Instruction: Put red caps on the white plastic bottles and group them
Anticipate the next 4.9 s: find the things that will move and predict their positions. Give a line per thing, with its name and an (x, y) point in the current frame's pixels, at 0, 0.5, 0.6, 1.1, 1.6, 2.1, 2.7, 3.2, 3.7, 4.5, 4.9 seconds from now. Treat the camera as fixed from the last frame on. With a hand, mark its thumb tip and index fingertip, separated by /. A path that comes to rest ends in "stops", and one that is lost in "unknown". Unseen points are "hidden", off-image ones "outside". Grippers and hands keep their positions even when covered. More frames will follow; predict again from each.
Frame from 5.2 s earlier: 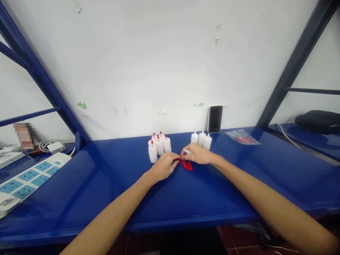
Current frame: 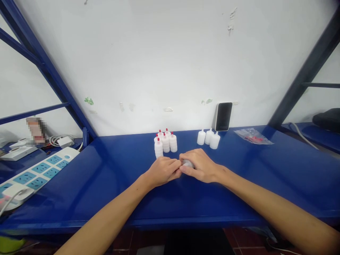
white plastic bottle: (188, 164) (185, 158) (184, 157) (182, 152) (195, 144) (183, 161) (183, 156) (182, 152) (186, 149) (199, 147) (187, 152)
small red cap: (181, 162) (179, 154) (179, 153) (178, 146) hidden hidden hidden hidden hidden hidden (175, 154)
left hand: (182, 168)/(176, 172) (184, 172)/(173, 178) (182, 170)/(172, 177) (177, 165)/(172, 172) (176, 162)/(172, 168) (179, 164)/(169, 169) (180, 166)/(170, 170) (179, 168)/(173, 171) (170, 156)/(168, 163) (178, 162)/(174, 163) (178, 164)/(168, 165)
right hand: (178, 167)/(187, 170) (182, 139)/(189, 147) (183, 141)/(189, 148) (179, 157)/(178, 154) (186, 146)/(185, 142) (180, 160)/(178, 160) (179, 161)/(175, 157) (183, 158)/(179, 149) (183, 154)/(176, 149) (194, 136)/(194, 143) (182, 156)/(177, 156)

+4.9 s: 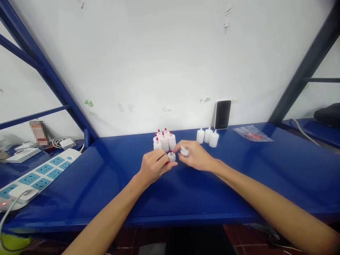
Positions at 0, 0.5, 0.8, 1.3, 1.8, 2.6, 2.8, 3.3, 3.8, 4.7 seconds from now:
white plastic bottle: (185, 151) hidden hidden hidden (181, 142) (184, 144) (184, 145) (186, 146) (179, 160) (185, 147)
small red cap: hidden (171, 168) (173, 171) (179, 151) (184, 135) (178, 146) (176, 149) (172, 157) (173, 159) (183, 141)
left hand: (176, 163)/(167, 164) (180, 172)/(169, 169) (182, 173)/(169, 172) (181, 171)/(169, 170) (181, 175)/(168, 174) (181, 175)/(179, 173) (179, 171)/(180, 171) (173, 159)/(174, 156) (173, 161)/(173, 158) (179, 169)/(175, 166)
right hand: (180, 155)/(175, 155) (177, 177)/(182, 174) (174, 182)/(185, 177) (180, 158)/(190, 166) (178, 147)/(175, 142) (172, 157)/(173, 148) (177, 155)/(178, 145) (178, 148)/(176, 147) (178, 162)/(177, 165) (182, 151)/(180, 150)

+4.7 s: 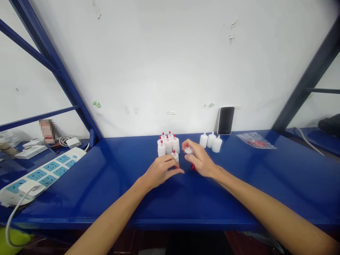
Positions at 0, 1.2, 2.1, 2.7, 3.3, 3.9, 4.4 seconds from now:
white plastic bottle: (189, 150) hidden hidden (177, 145) stops
white plastic bottle: (175, 157) (175, 157) (175, 157) (175, 157) (173, 153) (169, 150) (169, 150)
small red cap: (174, 151) (174, 151) (174, 151) (174, 151) (172, 145) (168, 141) (168, 141)
small red cap: (187, 145) (176, 165) (178, 149) (179, 139) (176, 138) stops
left hand: (183, 172)/(179, 169) (181, 168)/(176, 169) (179, 166)/(182, 163) (187, 174)/(188, 179) (185, 175)/(192, 173) (180, 168)/(182, 166) (184, 173)/(187, 174)
right hand: (186, 154)/(184, 153) (179, 157)/(178, 149) (180, 165)/(181, 164) (179, 142)/(175, 141) (175, 146)/(171, 141) (221, 128)/(221, 131) (216, 146)/(222, 142)

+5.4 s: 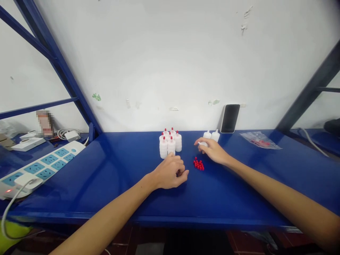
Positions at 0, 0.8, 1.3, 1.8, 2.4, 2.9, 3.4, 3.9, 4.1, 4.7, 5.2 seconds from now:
white plastic bottle: (203, 146) (207, 145) (206, 146) (206, 146) (205, 146) (201, 154) (190, 150) (194, 152) (196, 146) (188, 151) (190, 151)
small red cap: hidden hidden (193, 163) (191, 163) (190, 162) (192, 161) (182, 149) (186, 150) (189, 145) (183, 147) (182, 147)
left hand: (188, 173)/(178, 178) (194, 164)/(201, 161) (193, 163)/(198, 163) (192, 163)/(195, 164) (193, 164)/(194, 163) (193, 162)/(197, 161) (182, 152)/(186, 150) (186, 156)/(189, 148) (188, 160)/(192, 155) (182, 163)/(186, 165) (181, 162)/(190, 156)
right hand: (200, 147)/(195, 146) (200, 145)/(199, 148) (200, 146)/(199, 149) (200, 146)/(199, 149) (199, 147)/(198, 149) (194, 159)/(195, 156) (181, 153)/(185, 153) (184, 150)/(189, 155) (191, 148)/(190, 147) (184, 154)/(186, 151) (185, 154)/(186, 152)

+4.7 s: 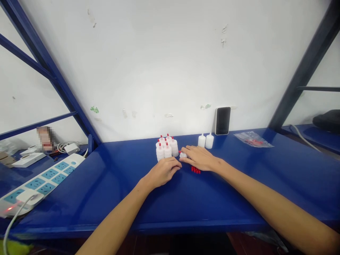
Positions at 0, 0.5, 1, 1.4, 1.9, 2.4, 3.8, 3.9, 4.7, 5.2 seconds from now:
white plastic bottle: (184, 156) (186, 156) (189, 153) (190, 151) (192, 153) (196, 151) (186, 147) (184, 149) hidden hidden
white nozzle lid: hidden hidden hidden (186, 152) (180, 157) (180, 160) (179, 160) (179, 160) (179, 160) hidden
small red cap: hidden hidden (211, 176) (211, 176) (211, 176) (211, 176) (212, 195) (210, 195) (182, 166) (180, 164)
left hand: (179, 168)/(183, 170) (178, 167)/(186, 161) (178, 167)/(185, 158) (180, 167)/(182, 159) (182, 167)/(184, 153) (180, 159)/(181, 156) (213, 199)/(212, 195) (210, 197)/(210, 194) (185, 168)/(184, 165) (181, 164)/(182, 162)
right hand: (181, 159)/(183, 156) (181, 159)/(183, 157) (182, 156)/(182, 155) (186, 149)/(188, 155) (184, 159)/(182, 155) (184, 154)/(190, 156) (184, 148)/(184, 146) (182, 152)/(182, 149) (181, 152)/(183, 151) (182, 165)/(177, 157)

